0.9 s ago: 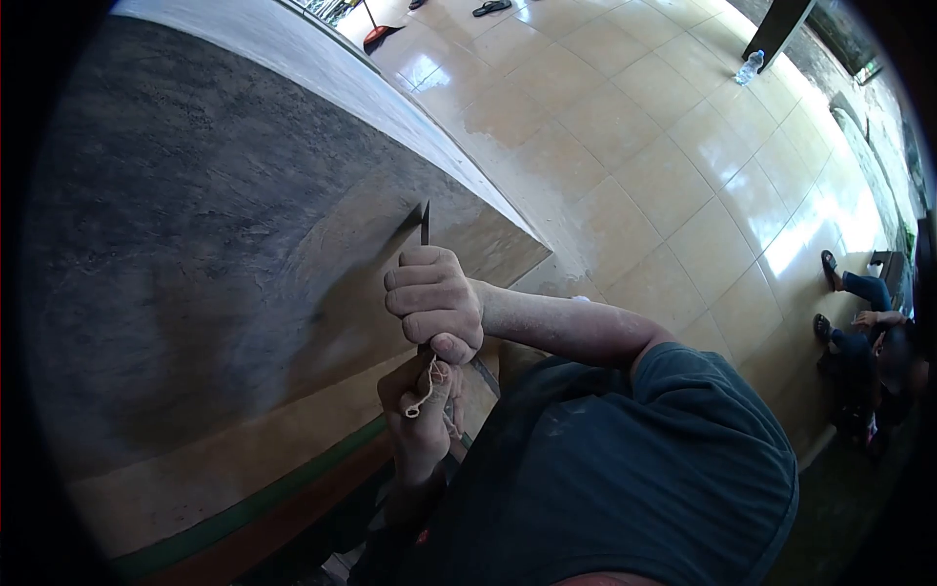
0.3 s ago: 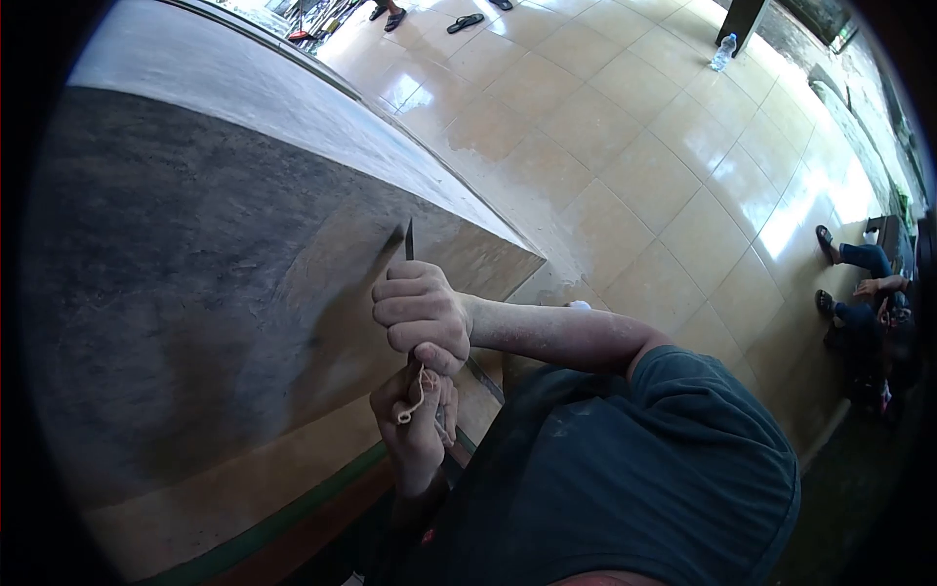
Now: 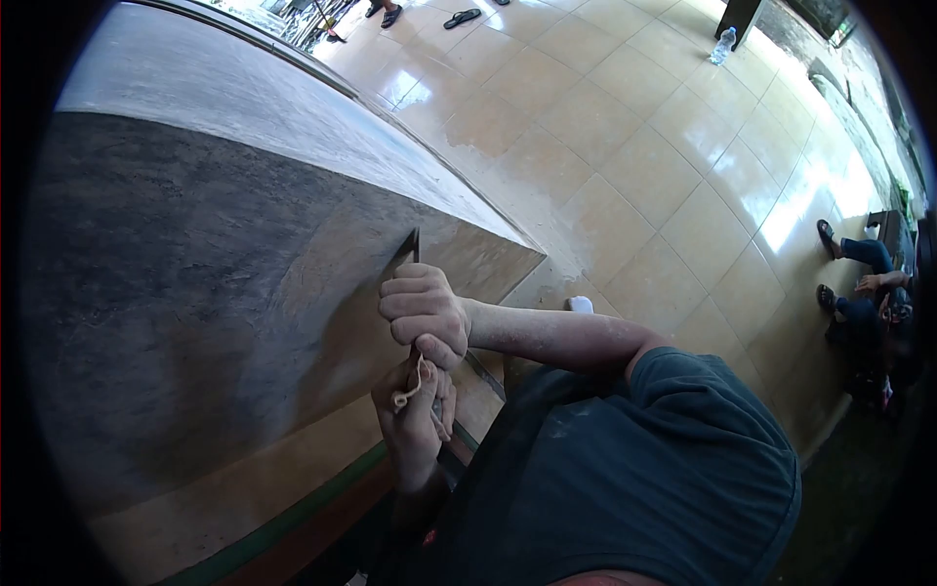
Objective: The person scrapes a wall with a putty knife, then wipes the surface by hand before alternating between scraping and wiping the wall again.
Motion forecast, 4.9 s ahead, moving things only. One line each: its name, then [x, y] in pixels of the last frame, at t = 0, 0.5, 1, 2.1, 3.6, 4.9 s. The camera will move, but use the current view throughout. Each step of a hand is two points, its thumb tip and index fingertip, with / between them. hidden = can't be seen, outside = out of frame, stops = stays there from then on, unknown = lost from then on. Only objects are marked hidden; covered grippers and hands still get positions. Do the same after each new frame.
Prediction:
metal scraper knife with string loop: [416, 255] [419, 245] [435, 240] [425, 249] [427, 261] [416, 260]
left hand: [421, 355]/[433, 391] [413, 339]/[427, 373] [419, 316]/[429, 351] [427, 345]/[431, 378] [445, 347]/[449, 375] [426, 346]/[430, 374]
right hand: [409, 339]/[413, 331] [413, 323]/[416, 317] [415, 306]/[420, 302] [411, 322]/[419, 314] [427, 327]/[428, 322] [409, 327]/[415, 318]

